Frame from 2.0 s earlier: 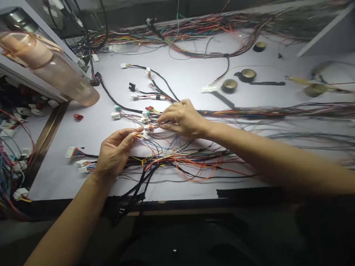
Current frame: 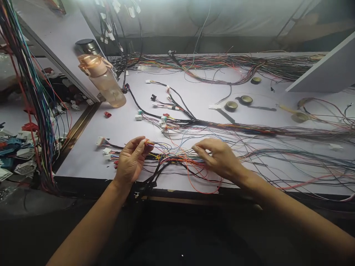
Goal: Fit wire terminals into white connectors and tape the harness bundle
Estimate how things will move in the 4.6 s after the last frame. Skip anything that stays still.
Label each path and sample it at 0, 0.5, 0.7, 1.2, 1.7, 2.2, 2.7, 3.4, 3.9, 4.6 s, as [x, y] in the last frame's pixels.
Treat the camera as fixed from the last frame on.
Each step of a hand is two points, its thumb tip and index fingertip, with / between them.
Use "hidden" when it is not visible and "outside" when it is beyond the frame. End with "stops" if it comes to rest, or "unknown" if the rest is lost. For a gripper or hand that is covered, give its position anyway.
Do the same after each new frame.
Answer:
thin wire with metal terminal: [193, 149] [183, 149] [178, 148] [200, 156] [167, 150] [165, 148] [156, 150] [164, 142] [170, 133] [160, 149]
left hand: [144, 144]/[143, 139] [144, 142]/[144, 139] [144, 142]/[144, 139] [147, 137]/[146, 134] [145, 140]/[145, 137] [145, 147]/[143, 141] [147, 150]/[146, 149] [149, 136]/[152, 134] stops
right hand: [196, 149]/[195, 154] [185, 146]/[186, 149] [182, 147]/[183, 151] [205, 157]/[202, 159] [169, 148]/[174, 153] [169, 149]/[172, 152] [161, 151]/[160, 152] [170, 142]/[168, 146] [175, 131]/[173, 136] [165, 151]/[162, 151]

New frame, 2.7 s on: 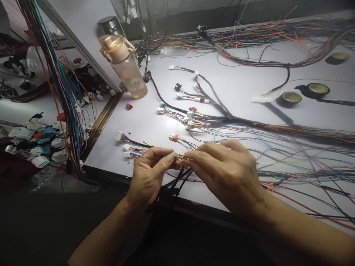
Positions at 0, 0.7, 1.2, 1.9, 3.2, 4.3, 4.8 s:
white connector with orange seal and coloured wires: [174, 137] [177, 138] [176, 138] [177, 138] [180, 136] stops
thin wire with metal terminal: [184, 157] [196, 147] [204, 135] [190, 155] [192, 150] [188, 156] [188, 160]
left hand: [173, 156]/[172, 153] [174, 136]/[178, 132] [176, 137]/[175, 134] [176, 137]/[177, 135] [177, 137]/[179, 135] [177, 140]/[177, 134] [176, 143]/[176, 137]
right hand: [192, 159]/[189, 159] [204, 148]/[200, 153] [213, 134]/[208, 139] [196, 159]/[193, 159] [198, 151]/[193, 153] [195, 161]/[189, 161] [195, 163]/[189, 164]

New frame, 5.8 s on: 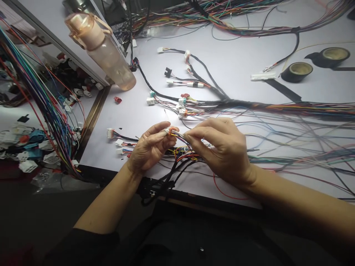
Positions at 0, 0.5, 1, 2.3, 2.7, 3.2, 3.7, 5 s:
white connector with orange seal and coloured wires: [169, 131] [170, 132] [169, 134] [172, 139] [171, 133] [175, 123] [172, 123] [173, 126]
thin wire with metal terminal: [183, 134] [182, 136] [181, 138] [184, 140] [192, 134] [193, 124] [186, 131] [184, 128]
left hand: [166, 134]/[167, 125] [168, 135]/[169, 126] [168, 136]/[169, 129] [168, 145]/[169, 136] [168, 139]/[168, 128] [174, 131]/[172, 121] [171, 129]/[169, 121] [173, 130]/[170, 122]
right hand: [188, 135]/[187, 138] [187, 137]/[188, 139] [188, 138]/[185, 139] [196, 144]/[187, 143] [205, 139]/[198, 138] [203, 125]/[195, 128] [193, 133]/[189, 136] [192, 130]/[185, 132]

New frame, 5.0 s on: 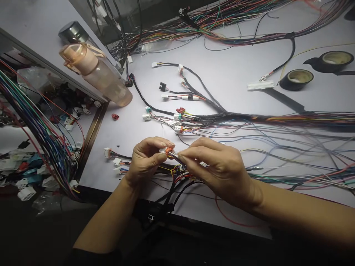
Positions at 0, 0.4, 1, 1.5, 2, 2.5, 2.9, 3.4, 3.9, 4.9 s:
white connector with orange seal and coloured wires: [167, 151] [171, 155] [168, 153] [169, 155] [172, 155] [172, 161] [174, 160] [171, 154] [169, 152] [164, 111]
thin wire with metal terminal: [177, 155] [177, 157] [177, 154] [176, 155] [179, 156] [180, 161] [181, 160] [178, 160] [180, 164] hidden
left hand: [167, 155]/[163, 148] [171, 160]/[167, 152] [169, 157]/[166, 151] [171, 158]/[165, 152] [173, 162]/[167, 154] [170, 169]/[165, 160] [172, 167]/[168, 158] [169, 156]/[169, 149] [170, 154]/[170, 148] [179, 124]/[192, 135]
right hand: [186, 157]/[179, 158] [181, 158]/[177, 161] [184, 159]/[179, 159] [183, 159]/[177, 159] [185, 160]/[181, 162] [190, 164]/[184, 169] [188, 161]/[183, 167] [176, 164]/[188, 177] [180, 171]/[190, 181] [195, 123]/[198, 134]

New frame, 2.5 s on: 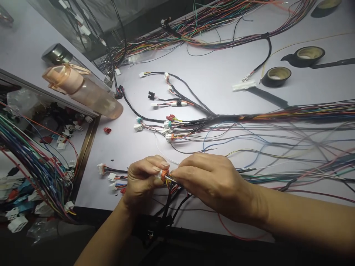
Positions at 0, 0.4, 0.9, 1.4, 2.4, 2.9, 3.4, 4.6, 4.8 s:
white connector with orange seal and coloured wires: [164, 174] [167, 172] [162, 166] [161, 164] [148, 127] [182, 140] [186, 141] [160, 138] [158, 137]
black tape roll: [276, 77] [276, 77] [276, 77] [276, 77] [276, 77] [276, 77] [276, 77] [284, 77] [246, 115]
left hand: [163, 182]/[156, 174] [165, 180]/[160, 172] [161, 168]/[159, 162] [162, 167]/[161, 160] [162, 139]/[179, 146] [189, 165]/[197, 170] [189, 170]/[200, 164] [174, 167]/[184, 161] [174, 166]/[183, 157]
right hand: [180, 176]/[177, 181] [180, 172]/[175, 178] [169, 176]/[183, 187] [173, 183]/[186, 191] [178, 137]/[186, 144] [177, 152]/[173, 156] [182, 167]/[177, 160] [273, 79]/[273, 72] [262, 123]/[255, 99]

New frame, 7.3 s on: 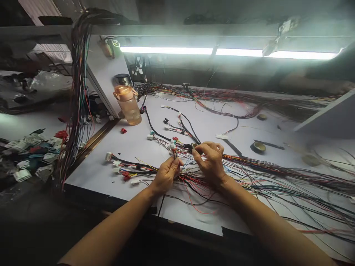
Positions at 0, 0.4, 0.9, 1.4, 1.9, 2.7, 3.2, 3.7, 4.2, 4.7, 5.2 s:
white connector with orange seal and coloured wires: [172, 146] [173, 151] [180, 152] [184, 150] [182, 147] [181, 147] [185, 151] [186, 150] [184, 149] [185, 150] [183, 147]
black tape roll with loose end: [194, 149] [183, 165] [187, 162] [191, 159] [194, 157] [186, 166] [193, 168] [194, 168] [190, 170] stops
left hand: [179, 159]/[182, 167] [184, 166]/[189, 171] [178, 160]/[181, 167] [179, 160]/[182, 168] [177, 159]/[181, 166] [177, 159]/[182, 165] [179, 163]/[185, 169] [180, 164]/[184, 171] [180, 163]/[183, 169] stops
right hand: [194, 152]/[194, 153] [178, 155]/[174, 151] [179, 148]/[180, 147] [180, 150]/[180, 149] [203, 154]/[202, 155] [188, 167]/[186, 158] [194, 173]/[197, 170] [194, 175]/[197, 172] [192, 176]/[192, 176] [190, 175]/[189, 176] [190, 174]/[190, 175]

